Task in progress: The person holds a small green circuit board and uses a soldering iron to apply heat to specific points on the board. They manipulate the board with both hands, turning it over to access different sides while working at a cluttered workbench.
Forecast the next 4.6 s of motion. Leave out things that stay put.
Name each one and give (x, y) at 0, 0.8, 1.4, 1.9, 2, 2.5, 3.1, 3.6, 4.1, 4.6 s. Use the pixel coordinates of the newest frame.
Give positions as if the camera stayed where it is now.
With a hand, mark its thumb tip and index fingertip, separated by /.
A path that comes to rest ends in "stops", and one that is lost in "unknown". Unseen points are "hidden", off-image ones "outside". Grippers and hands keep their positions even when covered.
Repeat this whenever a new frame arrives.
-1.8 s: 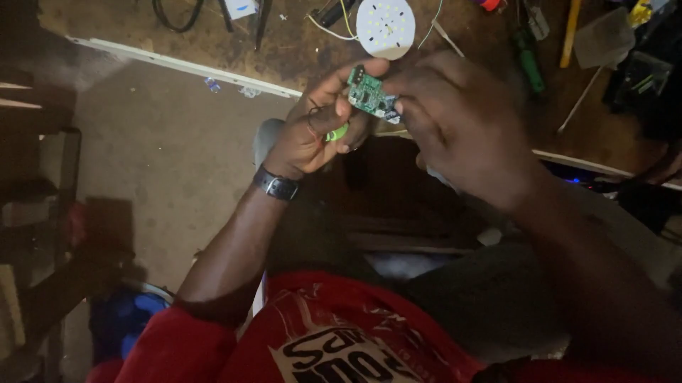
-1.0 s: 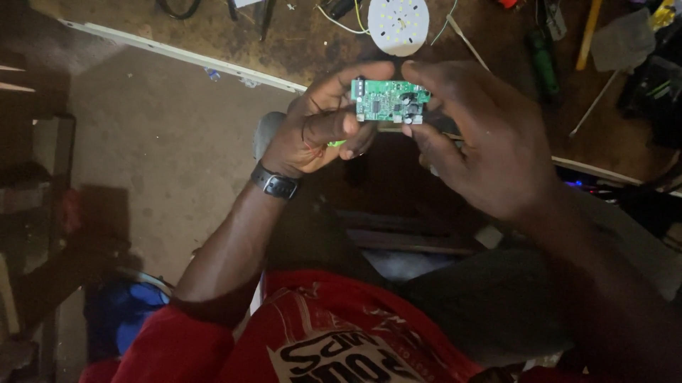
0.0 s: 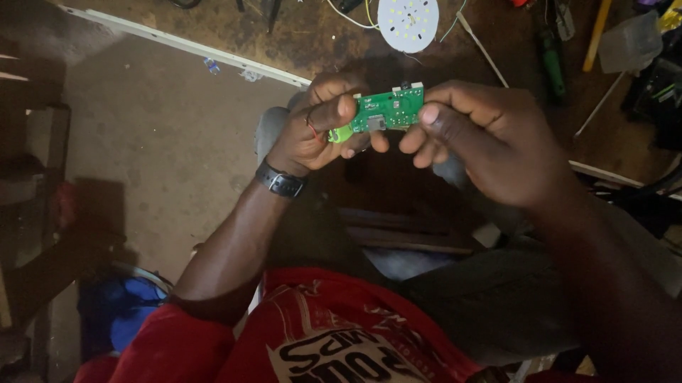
small green circuit board: (388, 110) (387, 100) (379, 100) (384, 102) (384, 101) (395, 75) (386, 74) (379, 60) stops
lime-green battery with wires: (341, 133) (338, 132) (334, 131) (339, 131) (338, 131) (344, 114) (354, 118) stops
left hand: (352, 106)/(364, 119) (346, 102)/(365, 112) (340, 103)/(370, 97) (344, 103)/(375, 104) (344, 103)/(375, 99) (364, 68)/(369, 86) (379, 80)/(384, 23) (380, 82)/(383, 44) (373, 79)/(382, 33) (374, 87)/(380, 30)
right hand: (423, 114)/(407, 128) (428, 100)/(408, 118) (418, 102)/(403, 120) (421, 102)/(405, 123) (423, 102)/(405, 122) (431, 78)/(420, 79) (418, 94)/(406, 83) (412, 92)/(399, 86) (406, 94)/(402, 69) (409, 97)/(405, 74)

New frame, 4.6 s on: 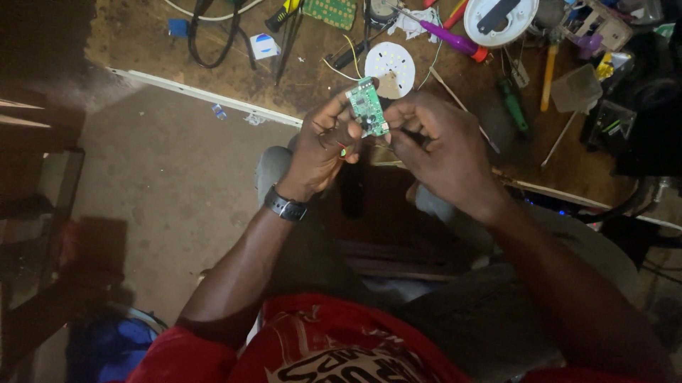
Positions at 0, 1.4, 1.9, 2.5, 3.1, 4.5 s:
small green circuit board: (368, 107) (370, 111) (366, 116) (367, 127) (366, 140) (367, 127)
left hand: (364, 126)/(368, 83) (354, 113)/(368, 89) (354, 109)/(368, 90) (364, 116)/(376, 98) (364, 124)/(380, 110) (361, 118)/(370, 107)
right hand: (394, 134)/(389, 116) (395, 135)/(392, 114) (387, 148)/(387, 114) (374, 167)/(371, 100) (367, 175)/(357, 111) (373, 172)/(376, 90)

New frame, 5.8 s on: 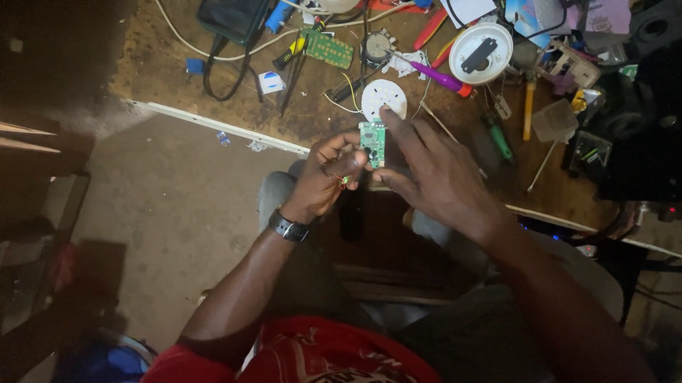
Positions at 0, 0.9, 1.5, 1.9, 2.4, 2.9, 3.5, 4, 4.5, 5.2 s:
small green circuit board: (372, 145) (372, 145) (366, 134) stops
left hand: (364, 156)/(371, 143) (367, 153)/(368, 146) (359, 143)/(363, 136) (354, 140)/(357, 137) (353, 140)/(354, 138) (355, 143)/(356, 138) (355, 142)/(357, 139) (356, 140)/(358, 133) stops
right hand: (379, 174)/(380, 110) (381, 173)/(378, 113) (386, 162)/(385, 122) (404, 133)/(409, 118) (401, 142)/(405, 126) (396, 151)/(396, 136) (384, 159)/(390, 140) (383, 157)/(389, 143) (384, 157)/(385, 142) (383, 160)/(384, 145)

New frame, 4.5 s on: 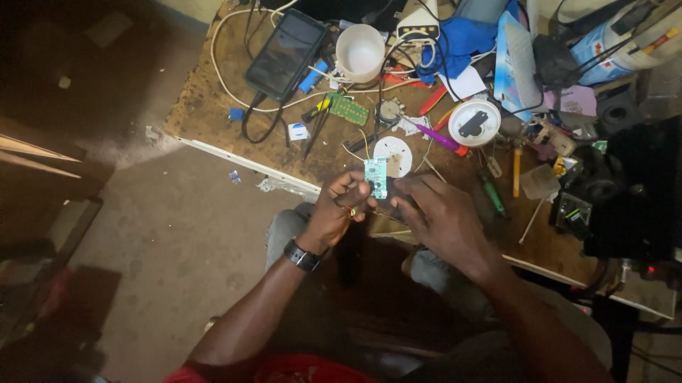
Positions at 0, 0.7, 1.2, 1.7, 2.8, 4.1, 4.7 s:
small green circuit board: (376, 178) (375, 178) (372, 173) (361, 161) (235, 131) (249, 132) (241, 130)
lime-green battery with wires: (353, 212) (352, 212) (351, 208) (343, 200) (243, 174) stops
white plastic cup: (360, 52) (360, 52) (360, 52) (360, 52) (360, 52) (478, 59) (464, 65)
left hand: (369, 184)/(371, 180) (368, 184)/(370, 180) (365, 178)/(368, 175) (355, 167)/(354, 165) (225, 139)/(235, 144) (238, 139)/(251, 144) (232, 139)/(243, 141)
right hand: (394, 200)/(396, 187) (393, 202)/(394, 189) (399, 198)/(399, 186) (415, 185)/(424, 180) (357, 189)/(358, 177) (458, 65)/(502, 29) (290, 100)/(265, 67)

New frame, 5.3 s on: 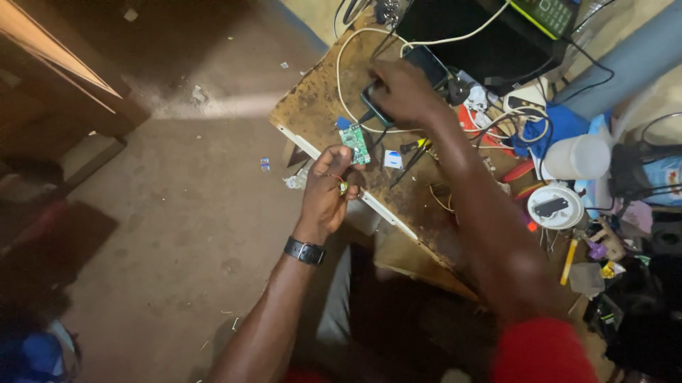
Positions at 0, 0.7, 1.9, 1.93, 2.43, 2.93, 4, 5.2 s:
small green circuit board: (355, 144) (350, 140) (343, 140) (344, 139) (341, 136) (335, 131) (367, 146) (354, 158)
lime-green battery with wires: (343, 187) (339, 184) (334, 185) (334, 185) (332, 181) (327, 178) (336, 176) (347, 196)
black USB charging cable: hidden hidden outside outside outside outside (610, 92) (474, 146)
left hand: (347, 151)/(350, 157) (342, 146)/(348, 152) (334, 148)/(337, 154) (334, 147)/(337, 153) (331, 143)/(335, 147) (326, 141)/(331, 145) (369, 163)/(367, 157) (342, 174)/(368, 160)
right hand: (374, 90)/(372, 87) (357, 44)/(349, 31) (378, 106)/(375, 87) (379, 106)/(375, 88) (379, 68)/(377, 51) (376, 3)/outside outside (479, 172)/(446, 118)

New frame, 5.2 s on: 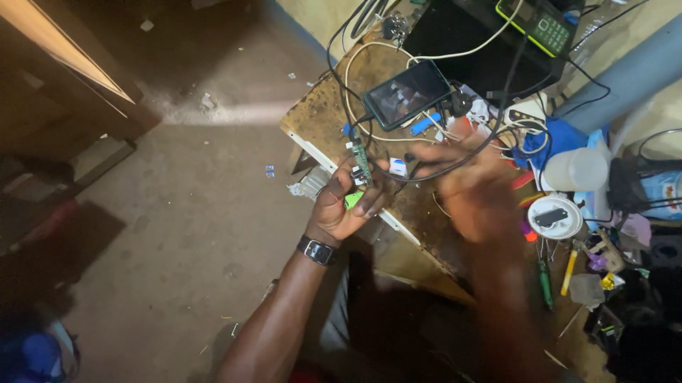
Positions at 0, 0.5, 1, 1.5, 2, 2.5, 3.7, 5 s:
small green circuit board: (360, 162) (325, 135) (401, 231) (366, 167) (403, 271) (415, 236) (441, 243) (467, 255)
lime-green battery with wires: (353, 198) (321, 180) (332, 190) (343, 199) (368, 224) (396, 253) (404, 259) (403, 247)
black USB charging cable: (474, 151) (587, 159) (425, 192) (499, 199) (487, 241) (482, 272) (510, 277) (506, 269)
left hand: (348, 177)/(373, 164) (311, 147)/(330, 142) (381, 240)/(397, 229) (360, 178)/(367, 164) (381, 275)/(409, 280) (395, 243)/(415, 244) (432, 249)/(434, 242) (431, 225)/(437, 223)
right hand: (478, 176)/(448, 126) (552, 213)/(545, 196) (425, 182)/(401, 166) (477, 195)/(460, 165) (483, 231)/(458, 218) (448, 284)/(430, 264) (468, 281)/(465, 293) (511, 269)/(507, 265)

